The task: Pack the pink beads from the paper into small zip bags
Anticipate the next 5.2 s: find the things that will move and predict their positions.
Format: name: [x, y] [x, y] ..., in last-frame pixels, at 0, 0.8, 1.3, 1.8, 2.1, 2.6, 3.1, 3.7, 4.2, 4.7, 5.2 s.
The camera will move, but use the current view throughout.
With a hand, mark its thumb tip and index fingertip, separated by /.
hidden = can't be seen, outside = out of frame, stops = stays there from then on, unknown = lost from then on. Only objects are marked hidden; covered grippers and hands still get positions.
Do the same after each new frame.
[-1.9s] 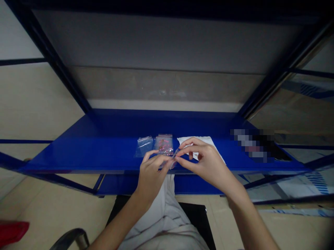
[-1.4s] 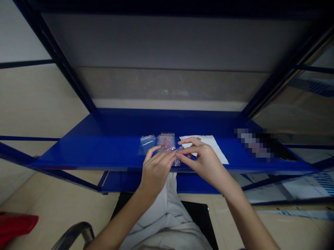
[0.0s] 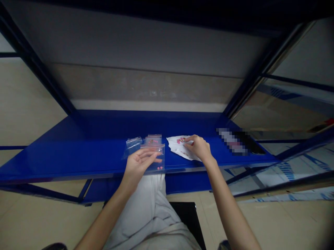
small clear zip bag with pink beads: [153, 159] [173, 181] [158, 159] [163, 157] [166, 161] [169, 153] [165, 145] [166, 149] [146, 141] [153, 149] [155, 150]
pink bead: hidden hidden [178, 141] [172, 154] [170, 156] hidden hidden hidden hidden hidden hidden
left hand: [158, 154]/[155, 151] [178, 176]/[178, 170] [163, 154]/[163, 154] [165, 154]/[160, 159] [165, 155]/[165, 158] [167, 151]/[171, 149] [167, 140]/[170, 141] [166, 141]/[170, 145] [150, 137]/[149, 137] [160, 145]/[157, 140] [160, 145]/[156, 139]
right hand: [187, 144]/[185, 142] [183, 142]/[184, 143] [179, 141]/[178, 141] [177, 155]/[174, 154] [175, 157]/[172, 156] [172, 150]/[168, 150] [179, 144]/[173, 143] [178, 143]/[175, 138] [184, 144]/[184, 143] [180, 144]/[180, 143] [183, 138]/[183, 138]

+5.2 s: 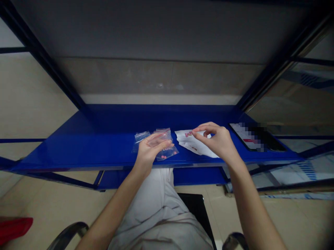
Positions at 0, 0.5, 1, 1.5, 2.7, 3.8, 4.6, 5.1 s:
small clear zip bag with pink beads: [165, 145] [167, 144] [172, 155] [177, 155] [165, 142] [164, 146] [165, 146] [173, 151]
pink bead: [193, 133] [195, 132] [182, 151] hidden hidden hidden hidden hidden
pink bead: hidden hidden hidden hidden hidden hidden [188, 136] [179, 145]
left hand: [171, 140]/[165, 134] [174, 141]/[170, 132] [177, 149]/[176, 142] [179, 149]/[183, 143] [164, 130]/[166, 130] [173, 144]/[169, 145] [172, 147]/[168, 149] [174, 145]/[174, 147]
right hand: [194, 132]/[194, 133] [197, 134]/[196, 135] [185, 152]/[183, 150] [181, 149]/[178, 149] [185, 147]/[181, 145] [188, 137]/[188, 136] [190, 135]/[190, 135] [182, 146]/[180, 145]

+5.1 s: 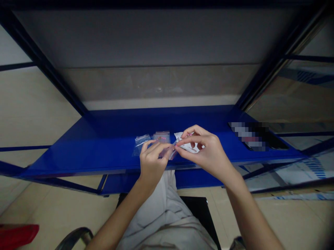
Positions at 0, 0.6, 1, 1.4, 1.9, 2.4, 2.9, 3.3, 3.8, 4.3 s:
small clear zip bag with pink beads: [170, 152] [171, 148] [172, 147] [170, 147] [166, 146] [166, 145] [166, 144] [168, 150] [162, 149] [161, 152]
left hand: [172, 146]/[172, 148] [172, 147]/[174, 141] [170, 148]/[177, 143] [171, 146]/[176, 142] [161, 136]/[172, 134] [160, 139]/[170, 135] [162, 143]/[172, 142] [163, 139]/[165, 137] [163, 148]/[162, 149] [169, 155]/[164, 155]
right hand: [179, 147]/[176, 146] [177, 146]/[170, 148] [179, 147]/[170, 148] [181, 146]/[175, 146] [180, 146]/[177, 135] [178, 147]/[175, 147] [177, 145]/[174, 144] [175, 147]/[173, 149] [198, 138]/[197, 135] [196, 135]/[196, 135]

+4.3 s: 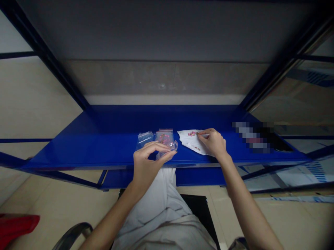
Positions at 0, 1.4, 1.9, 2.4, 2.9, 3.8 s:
small clear zip bag with pink beads: [167, 150] [177, 155] [174, 151] [178, 149] [181, 153] [175, 154]
left hand: [175, 153]/[170, 153] [180, 145]/[180, 144] [172, 138]/[174, 140] [173, 141]/[178, 139] [177, 143]/[179, 147] [169, 144]/[170, 157]
right hand: [200, 134]/[199, 134] [184, 142]/[181, 133] [178, 138]/[178, 139] [179, 140]/[178, 142] [181, 140]/[187, 147] [181, 141]/[184, 150]

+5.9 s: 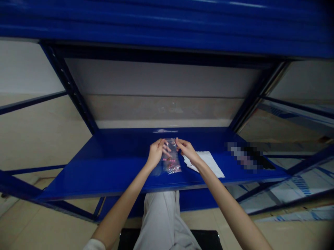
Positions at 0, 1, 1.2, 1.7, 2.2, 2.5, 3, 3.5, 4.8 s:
small clear zip bag with pink beads: [171, 152] [172, 162] [175, 161] stops
empty small clear zip bag: [155, 165] [155, 165] [153, 166] [161, 165] [196, 182] [195, 183] [200, 179] [197, 185] [192, 175]
left hand: [165, 139]/[168, 145] [155, 165]/[152, 158] [151, 165]/[150, 162] [161, 166]/[152, 157] [184, 180]/[181, 171] [186, 185]/[179, 173] [199, 188]/[184, 173] [191, 181]/[183, 162] [184, 171]/[185, 163]
right hand: [174, 142]/[174, 146] [178, 160]/[177, 158] [187, 157]/[186, 157] [197, 159]/[194, 158] [193, 179]/[189, 172] [192, 178]/[188, 172] [195, 180]/[191, 166] [195, 180]/[184, 176] [198, 171]/[187, 168]

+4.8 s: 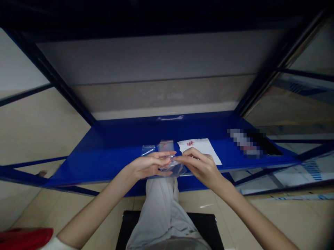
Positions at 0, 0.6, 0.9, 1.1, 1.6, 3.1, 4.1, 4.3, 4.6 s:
empty small clear zip bag: [176, 167] [177, 152] [177, 151] [180, 149] [174, 147] [172, 155] [174, 159] [176, 169] [175, 180]
left hand: [171, 162]/[175, 153] [177, 151]/[177, 152] [176, 151]/[175, 152] [175, 149]/[174, 149] [177, 147]/[176, 146] [177, 147]/[174, 138] [184, 165]/[181, 137] [185, 189]/[180, 148] [178, 191]/[181, 166]
right hand: [186, 162]/[175, 159] [189, 141]/[178, 142] [182, 149]/[173, 142] [179, 145]/[172, 137] [176, 143]/[175, 132] [178, 151]/[178, 152] [171, 160]/[170, 161] [170, 171]/[167, 167] [178, 189]/[166, 172]

